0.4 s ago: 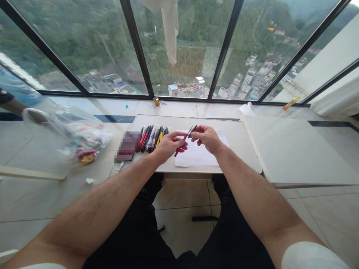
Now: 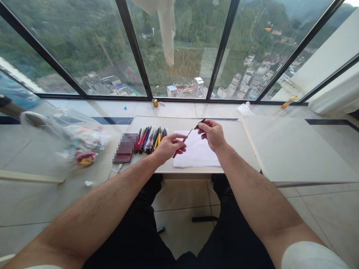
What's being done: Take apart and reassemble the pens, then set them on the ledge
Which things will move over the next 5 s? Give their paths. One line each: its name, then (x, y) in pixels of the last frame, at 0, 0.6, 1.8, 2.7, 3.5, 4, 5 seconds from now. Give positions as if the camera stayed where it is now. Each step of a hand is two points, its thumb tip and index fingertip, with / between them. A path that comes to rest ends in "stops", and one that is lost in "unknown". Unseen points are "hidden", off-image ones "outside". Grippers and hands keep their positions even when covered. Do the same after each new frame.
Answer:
black pen grip tip: (200, 124) (196, 126) (187, 132) (188, 137) stops
right hand: (199, 124)/(201, 125) (195, 127)/(196, 127) (185, 136)/(187, 137) (188, 134)/(194, 136) (192, 135)/(192, 132) (189, 134)/(198, 137) (193, 135)/(193, 134)

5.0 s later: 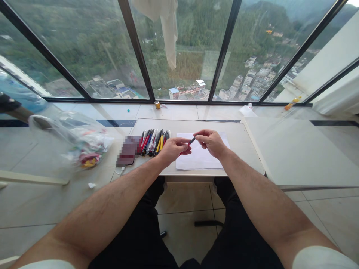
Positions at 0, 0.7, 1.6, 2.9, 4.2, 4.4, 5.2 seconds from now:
black pen grip tip: (192, 140) (193, 139) (194, 139) (193, 137) (181, 131) stops
left hand: (192, 145)/(192, 142) (193, 145)/(192, 143) (196, 146)/(196, 150) (198, 148)/(193, 149) (188, 138)/(184, 141) stops
right hand: (195, 137)/(196, 136) (195, 137)/(193, 136) (195, 136)/(194, 136) (191, 133)/(196, 137) (188, 159)/(181, 139) (188, 158)/(183, 145) (189, 158)/(183, 142)

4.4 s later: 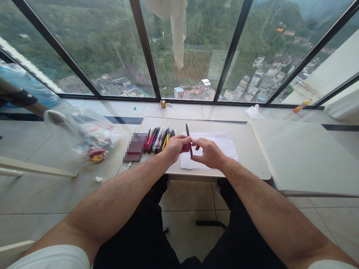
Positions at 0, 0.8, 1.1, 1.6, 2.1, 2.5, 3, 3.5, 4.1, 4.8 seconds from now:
red pen barrel: (190, 147) (191, 148) (190, 148) (203, 152) (217, 132) (217, 139) (216, 140) (215, 140) (216, 139) (219, 138)
black pen grip tip: (187, 130) (187, 131) (187, 130) (205, 138) (204, 138) (204, 141) (203, 142) (204, 142) (204, 142) (209, 135)
left hand: (193, 138)/(191, 141) (194, 138)/(191, 141) (194, 137)/(190, 141) (196, 150)/(196, 152) (190, 163)/(192, 156) (190, 163)/(193, 155) (190, 164)/(193, 156) (189, 164)/(192, 155) (189, 163)/(192, 156) (191, 160)/(192, 155)
right hand: (193, 158)/(188, 144) (194, 158)/(189, 141) (198, 158)/(190, 137) (206, 142)/(203, 138) (205, 138)/(204, 137) (204, 142)/(203, 141) (203, 143)/(202, 143) (203, 143)/(202, 143) (204, 143)/(203, 143) (208, 137)/(206, 134)

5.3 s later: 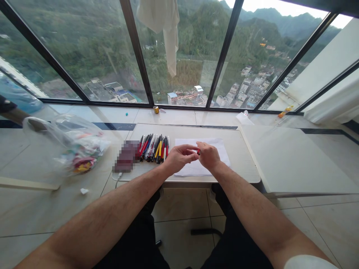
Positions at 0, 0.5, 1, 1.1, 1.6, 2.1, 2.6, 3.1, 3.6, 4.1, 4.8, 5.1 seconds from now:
red pen barrel: (197, 151) (196, 148) (196, 151) (195, 151) (195, 151) (195, 151) (230, 139) (255, 141) (255, 141) (257, 145) stops
black pen grip tip: (203, 140) (204, 138) (201, 138) (199, 138) (200, 138) (199, 137) (232, 125) (252, 133) stops
left hand: (200, 156)/(199, 150) (196, 156)/(193, 151) (197, 160)/(194, 159) (198, 160)/(194, 161) (197, 160)/(193, 162) (197, 158)/(193, 162) (189, 160)/(188, 161) (187, 161)/(185, 162) (186, 161)/(183, 161) (186, 164)/(187, 165) (157, 147)/(158, 149) (158, 148)/(158, 151)
right hand: (200, 151)/(196, 147) (203, 138)/(207, 135) (199, 142)/(199, 141) (198, 143)/(198, 142) (197, 143)/(198, 142) (195, 148)/(195, 146) (230, 132)/(230, 133) (253, 141)/(255, 139) (251, 140)/(254, 139) (231, 143)/(231, 145) (166, 149)/(170, 152) (166, 149)/(170, 151)

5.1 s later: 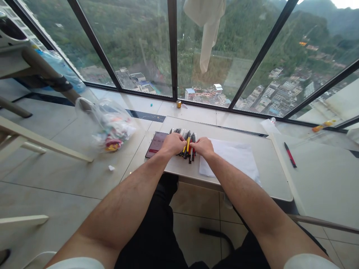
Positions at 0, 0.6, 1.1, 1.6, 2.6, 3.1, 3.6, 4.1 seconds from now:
white pen with black grip: (194, 148) (194, 147) (199, 148) (225, 160) (228, 157) (223, 148) stops
left hand: (186, 143)/(185, 145) (188, 143)/(188, 146) (197, 142)/(195, 146) (223, 161)/(219, 162) (224, 162)/(220, 164) (224, 149)/(218, 152) (214, 138)/(217, 136) (217, 138)/(220, 136)
right hand: (191, 144)/(194, 148) (190, 145)/(195, 145) (198, 142)/(201, 145) (229, 149)/(229, 152) (231, 144)/(236, 151) (219, 155)/(220, 160) (220, 164)/(219, 170) (221, 161)/(216, 168)

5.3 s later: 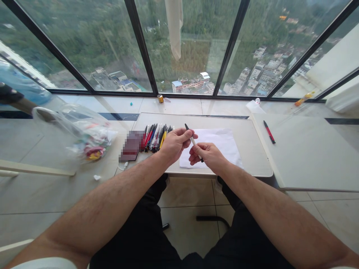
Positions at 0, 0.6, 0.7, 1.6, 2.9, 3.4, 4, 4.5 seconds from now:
white pen with black grip: (194, 142) (193, 142) (194, 143) (196, 146) (196, 143) (199, 147) stops
left hand: (195, 131)/(192, 136) (193, 132)/(186, 136) (192, 131)/(189, 133) (192, 130)/(196, 130) (192, 131)/(188, 133) stops
right hand: (189, 145)/(191, 154) (191, 147)/(192, 154) (191, 147)/(191, 155) (196, 149)/(194, 159) (196, 147)/(201, 148) (197, 145)/(197, 149) (195, 150)/(199, 148) (195, 151)/(200, 149)

